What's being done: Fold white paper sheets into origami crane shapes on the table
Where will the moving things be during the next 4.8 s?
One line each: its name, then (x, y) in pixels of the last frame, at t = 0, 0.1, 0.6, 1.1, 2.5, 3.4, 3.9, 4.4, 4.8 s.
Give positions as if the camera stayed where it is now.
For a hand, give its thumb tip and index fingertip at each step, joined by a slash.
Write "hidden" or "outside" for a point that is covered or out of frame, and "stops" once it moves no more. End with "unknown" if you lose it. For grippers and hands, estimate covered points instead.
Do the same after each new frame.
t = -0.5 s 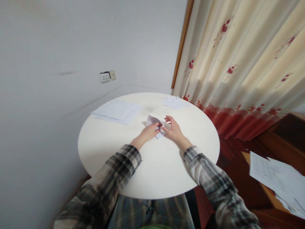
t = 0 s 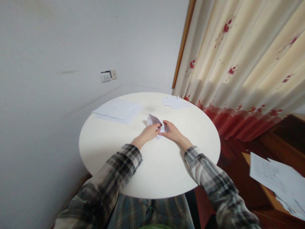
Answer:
partly folded white origami paper: (157, 125) (157, 125) (157, 124) (158, 128) stops

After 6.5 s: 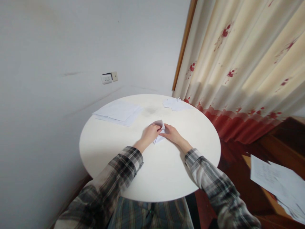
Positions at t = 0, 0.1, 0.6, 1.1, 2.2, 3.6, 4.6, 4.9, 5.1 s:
partly folded white origami paper: (160, 132) (160, 132) (160, 133) (160, 133) (161, 133) (161, 138) (162, 134) (162, 132) (163, 132)
left hand: (161, 130)/(161, 131) (161, 130)/(161, 131) (161, 129)/(160, 130) (161, 130)/(160, 131) (163, 126)/(160, 120) (163, 128)/(165, 129) (159, 131)/(157, 123) (159, 132)/(157, 121) (158, 131)/(159, 120)
right hand: (160, 134)/(161, 126) (160, 134)/(161, 126) (161, 134)/(161, 126) (162, 131)/(162, 129) (163, 131)/(165, 133) (164, 132)/(164, 133) (165, 132)/(167, 131) stops

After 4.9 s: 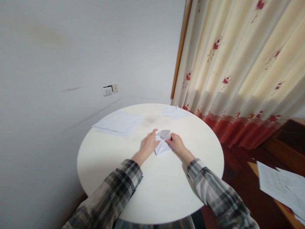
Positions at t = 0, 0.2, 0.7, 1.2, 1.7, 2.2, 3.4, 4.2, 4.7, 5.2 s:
left hand: (159, 141)/(157, 130) (158, 141)/(159, 129) (161, 142)/(160, 129) (161, 142)/(158, 129) (164, 144)/(164, 130) (165, 145)/(166, 130) (162, 143)/(160, 128) (163, 143)/(164, 134) stops

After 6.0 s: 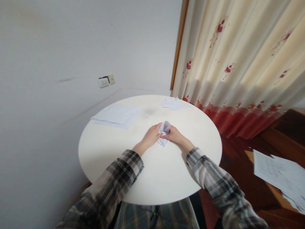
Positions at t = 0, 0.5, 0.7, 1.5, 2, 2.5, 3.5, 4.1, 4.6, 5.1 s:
partly folded white origami paper: (164, 134) (163, 134) (163, 134) (163, 139) (163, 145) (163, 149) (164, 157) stops
left hand: (161, 133)/(162, 124) (161, 134)/(160, 122) (161, 135)/(159, 122) (160, 140)/(158, 126) (159, 144)/(159, 131) (159, 150)/(160, 138) (159, 157)/(161, 147) (161, 159)/(162, 147) stops
right hand: (161, 136)/(163, 131) (161, 137)/(162, 128) (161, 137)/(163, 128) (163, 143)/(163, 130) (163, 148)/(164, 135) (163, 154)/(165, 139) (163, 163)/(166, 147) (164, 165)/(167, 148) (165, 167)/(167, 150) (165, 168)/(168, 149)

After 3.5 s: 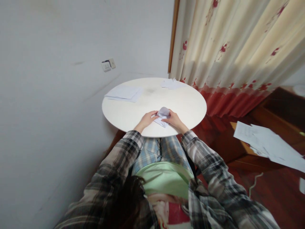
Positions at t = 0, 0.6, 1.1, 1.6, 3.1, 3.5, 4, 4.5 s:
right hand: (161, 120)/(163, 111) (162, 121)/(164, 112) (162, 122)/(164, 113) (162, 122)/(164, 112) (160, 118)/(162, 111) (160, 118)/(162, 112) (160, 117)/(160, 111) (163, 112)/(162, 110)

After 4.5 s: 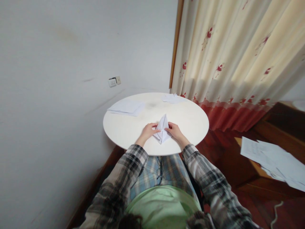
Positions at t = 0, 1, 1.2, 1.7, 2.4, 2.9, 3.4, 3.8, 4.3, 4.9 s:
partly folded white origami paper: (163, 130) (163, 132) (162, 133) (162, 132) (160, 138) (161, 137) (161, 139) (162, 138) (162, 139) (161, 133)
left hand: (161, 131)/(160, 126) (161, 132)/(161, 128) (161, 132)/(161, 129) (160, 127)/(159, 130) (162, 129)/(161, 131) (163, 132)/(162, 131) (162, 135)/(162, 135) (163, 135)/(163, 134) (163, 136)/(163, 136) (160, 129)/(159, 128)
right hand: (166, 129)/(164, 127) (166, 130)/(164, 127) (165, 131)/(164, 127) (166, 129)/(164, 127) (163, 132)/(168, 134) (164, 128)/(168, 133) (163, 131)/(165, 132) (163, 128)/(164, 130) (165, 123)/(166, 124) (167, 121)/(167, 122)

